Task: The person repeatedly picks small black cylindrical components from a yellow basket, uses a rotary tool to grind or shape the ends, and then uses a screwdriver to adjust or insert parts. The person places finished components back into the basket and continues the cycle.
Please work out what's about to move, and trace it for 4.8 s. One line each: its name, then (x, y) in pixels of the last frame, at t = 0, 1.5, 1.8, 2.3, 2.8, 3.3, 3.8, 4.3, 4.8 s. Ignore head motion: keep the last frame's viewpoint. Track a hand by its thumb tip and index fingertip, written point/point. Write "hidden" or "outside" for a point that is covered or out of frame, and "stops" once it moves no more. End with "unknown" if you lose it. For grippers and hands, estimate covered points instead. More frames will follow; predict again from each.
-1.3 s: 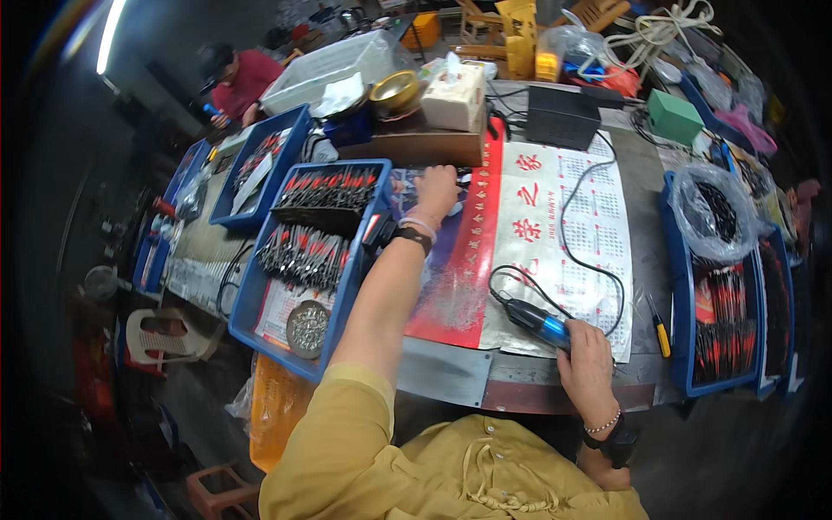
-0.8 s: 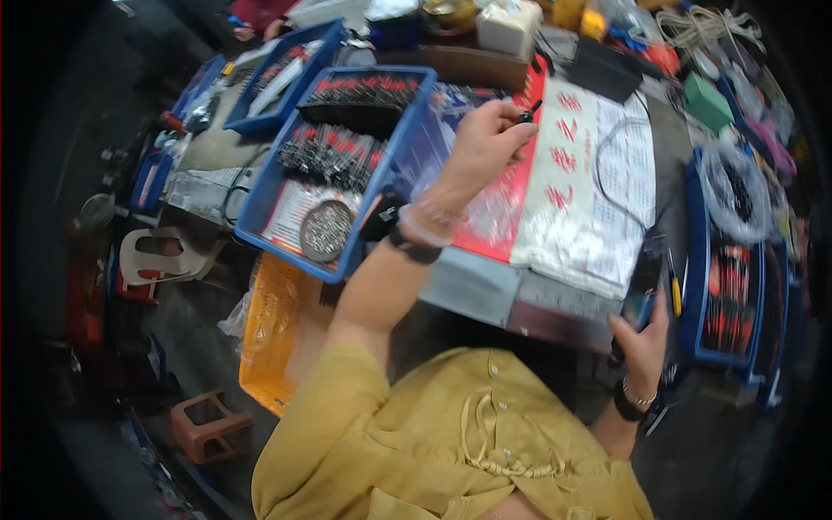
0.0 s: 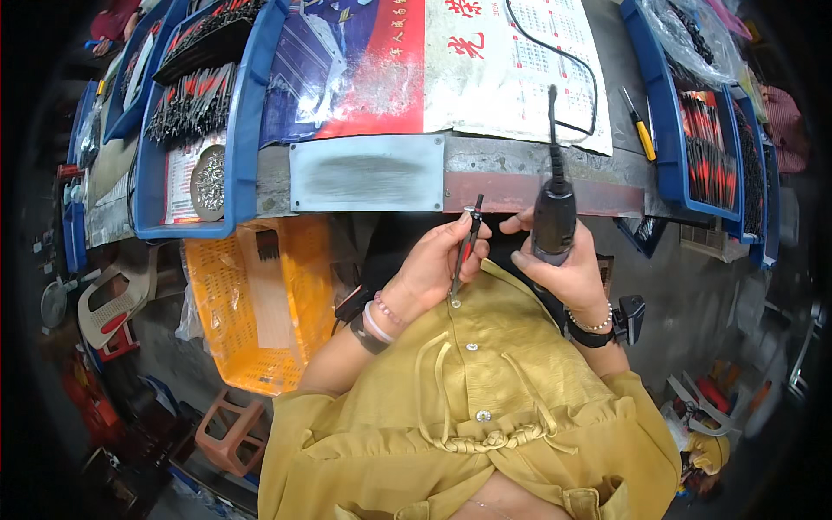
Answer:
black and red drawing compass: (465, 244) (480, 224) (482, 225) (485, 225) (485, 224) (486, 224) (486, 231) (484, 229) (481, 227)
blue and black corded electric screwdriver: (553, 227) (520, 238) (517, 236) (506, 215) (505, 240) (492, 215) (502, 225) (495, 202) (520, 212)
left hand: (463, 214)/(487, 232) (484, 230)/(500, 233) (485, 230)/(500, 239) (490, 233)/(495, 250) (489, 228)/(493, 250) (489, 233)/(495, 252) (491, 238)/(498, 246) (491, 236)/(495, 250) (486, 231)/(498, 241)
right hand: (515, 257)/(522, 206) (503, 308)/(552, 223) (493, 304)/(532, 224) (512, 297)/(496, 203) (498, 309)/(500, 232) (486, 291)/(516, 184) (469, 273)/(506, 198) (473, 264)/(500, 177) (505, 286)/(536, 175)

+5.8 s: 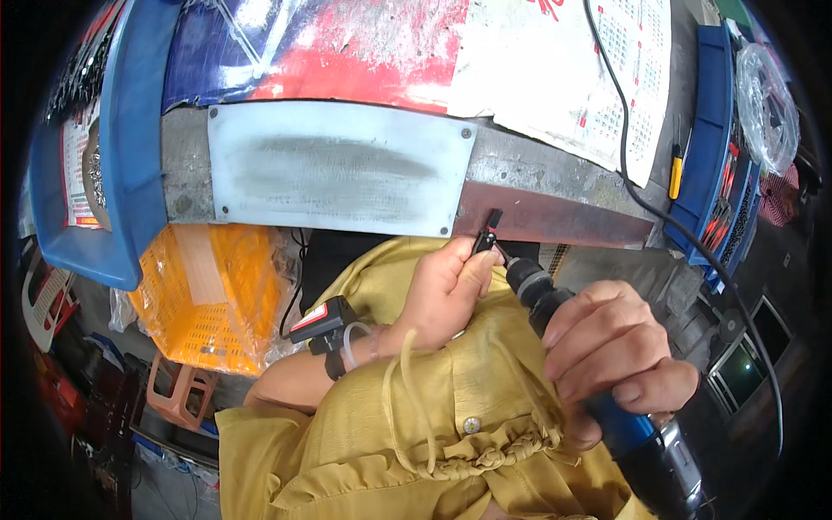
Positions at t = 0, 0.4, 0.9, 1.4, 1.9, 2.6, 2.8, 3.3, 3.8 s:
black and red drawing compass: (484, 242) (482, 245) (477, 233) (466, 251) (489, 242) (442, 236) (437, 233) (415, 212) (404, 204)
blue and black corded electric screwdriver: (608, 400) (618, 390) (699, 330) (586, 124) (588, 138) stops
small yellow-handled screwdriver: (676, 165) (676, 165) (676, 165) (676, 165) (678, 158) (525, 303) (523, 299) (518, 281) (491, 269)
left hand: (493, 255)/(500, 265) (493, 259)/(501, 266) (485, 246)/(497, 256) (470, 271)/(488, 250) (493, 261)/(512, 237) (456, 254)/(471, 234) (453, 251)/(463, 229) (417, 225)/(419, 196) (410, 215)/(405, 187)
right hand: (558, 437)/(624, 391) (564, 420)/(630, 372) (676, 344)/(726, 210) (554, 132)/(593, 96) (675, 162)/(682, 148) (525, 313)/(534, 292) (526, 311)/(536, 287) (499, 287)/(513, 256) (476, 283)/(473, 244)

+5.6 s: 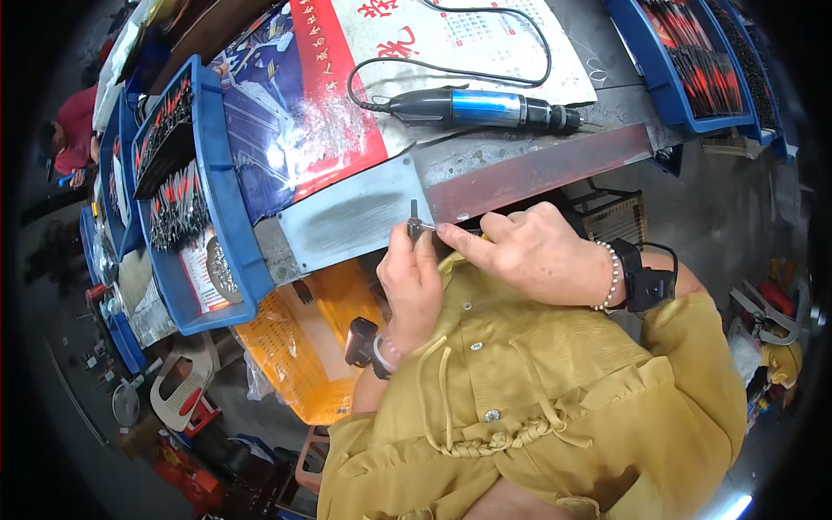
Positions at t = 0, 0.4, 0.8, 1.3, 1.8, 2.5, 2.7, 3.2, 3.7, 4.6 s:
black and red drawing compass: (413, 231) (410, 230) (399, 230) (445, 246) (449, 248) (442, 253) (444, 259) (445, 268) (439, 260) (438, 265)
small yellow-handled screwdriver: (473, 234) (473, 237) (546, 159) (613, 56) stops
left hand: (422, 235)/(419, 226) (417, 230)/(416, 228) (409, 239)/(417, 218) (446, 248)/(457, 231) (444, 262)/(451, 244) (434, 268)/(440, 258) (436, 275)/(441, 270) (438, 286)/(444, 279) (438, 274)/(440, 258) (427, 283)/(429, 271)
right hand: (487, 253)/(450, 226) (461, 246)/(443, 222) (542, 172)/(526, 140) (482, 255)/(481, 248) (449, 292)/(464, 290) (434, 298)/(454, 306) (437, 304)/(457, 310) (441, 313)/(459, 321) (436, 302)/(452, 312) (427, 307)/(441, 318)

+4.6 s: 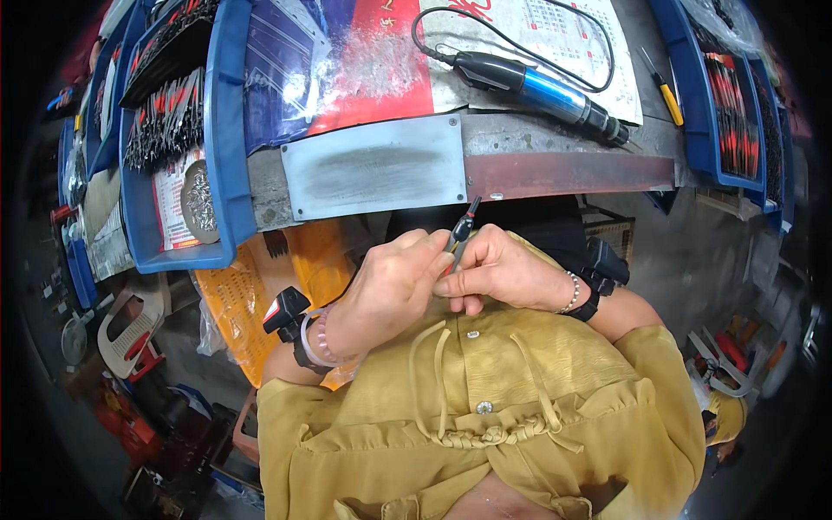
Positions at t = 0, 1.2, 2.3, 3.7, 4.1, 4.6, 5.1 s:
black and red drawing compass: (459, 242) (427, 230) (430, 241) (436, 278) (393, 262) (418, 246) (428, 238)
small yellow-handled screwdriver: (666, 92) (666, 92) (666, 92) (666, 92) (666, 92) (660, 76) (518, 262)
left hand: (443, 259)/(448, 245) (409, 228)/(437, 213) (431, 269)/(424, 227) (444, 294)/(437, 246) (368, 280)/(371, 235) (419, 251)/(446, 226) (434, 248)/(443, 228)
right hand: (437, 285)/(449, 299) (453, 268)/(440, 284) (440, 250)/(444, 238) (450, 265)/(452, 265) (442, 266)/(448, 252) (660, 85)/(662, 77) (540, 272)/(524, 251)

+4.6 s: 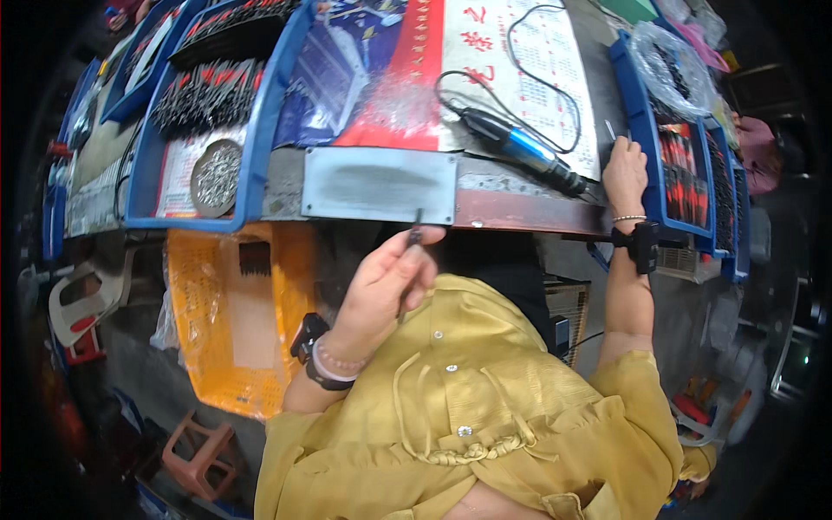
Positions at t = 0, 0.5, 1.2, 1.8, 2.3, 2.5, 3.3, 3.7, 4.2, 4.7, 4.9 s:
black and red drawing compass: (411, 250) (418, 249) (411, 246) (407, 248) (402, 250) (398, 250) (395, 237) (401, 241) (398, 253) stops
small yellow-handled screwdriver: (619, 146) (494, 270) (469, 262) (476, 260) (461, 267) (464, 262) (445, 260) (458, 255) (469, 264) (463, 274) (457, 271)
left hand: (414, 251)/(435, 238) (423, 256)/(430, 244) (422, 255)/(430, 240) (417, 255)/(417, 231) (409, 256)/(405, 235) (400, 262)/(396, 235) (398, 240)/(395, 224) (412, 246)/(418, 244) (408, 258)/(405, 253) (410, 259)/(409, 250) (409, 259)/(407, 243)
right hand: (619, 153)/(621, 147) (511, 282)/(501, 257) (487, 284)/(479, 255) (488, 270)/(477, 252) (469, 283)/(457, 256) (470, 255)/(451, 250) (443, 261)/(429, 261) (474, 281)/(460, 251) (474, 277)/(457, 248) (472, 291)/(445, 262) (458, 290)/(445, 259)

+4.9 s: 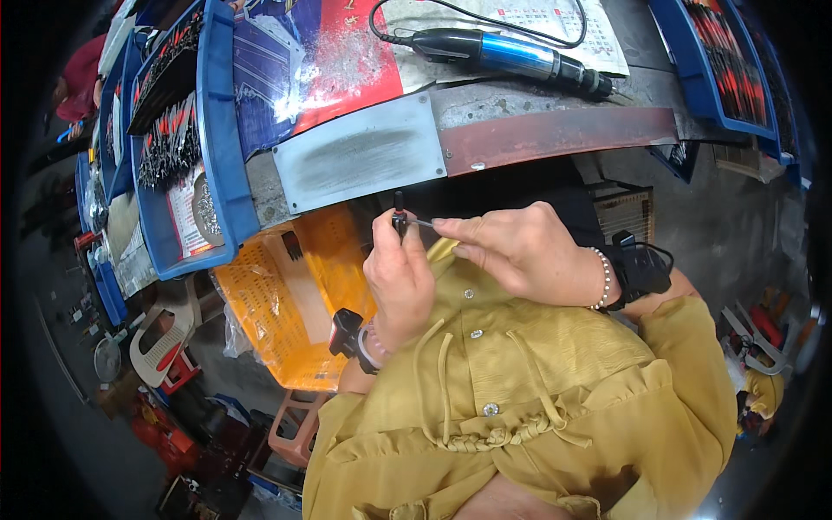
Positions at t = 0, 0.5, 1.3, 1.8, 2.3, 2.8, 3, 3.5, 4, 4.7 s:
black and red drawing compass: (399, 224) (406, 206) (456, 214) (471, 239) (443, 220) (447, 213) (449, 219) (447, 223) (442, 235) (415, 246)
small yellow-handled screwdriver: (462, 234) (468, 217) (642, 30) stops
left hand: (410, 227)/(404, 210) (417, 211)/(407, 194) (463, 214)/(470, 190) (456, 253)/(459, 233) (438, 235)/(441, 219) (438, 221)/(444, 208) (441, 231)/(449, 217) (438, 234)/(445, 223) (435, 247)/(440, 238) (400, 229)/(428, 221)
right hand: (471, 253)/(444, 223) (462, 217)/(442, 214) (475, 254)/(473, 255) (457, 292)/(468, 298) (439, 274)/(461, 283) (431, 261)/(456, 273) (436, 268)/(460, 280) (435, 270)/(454, 284) (431, 284)/(454, 296) (444, 217)/(445, 231)

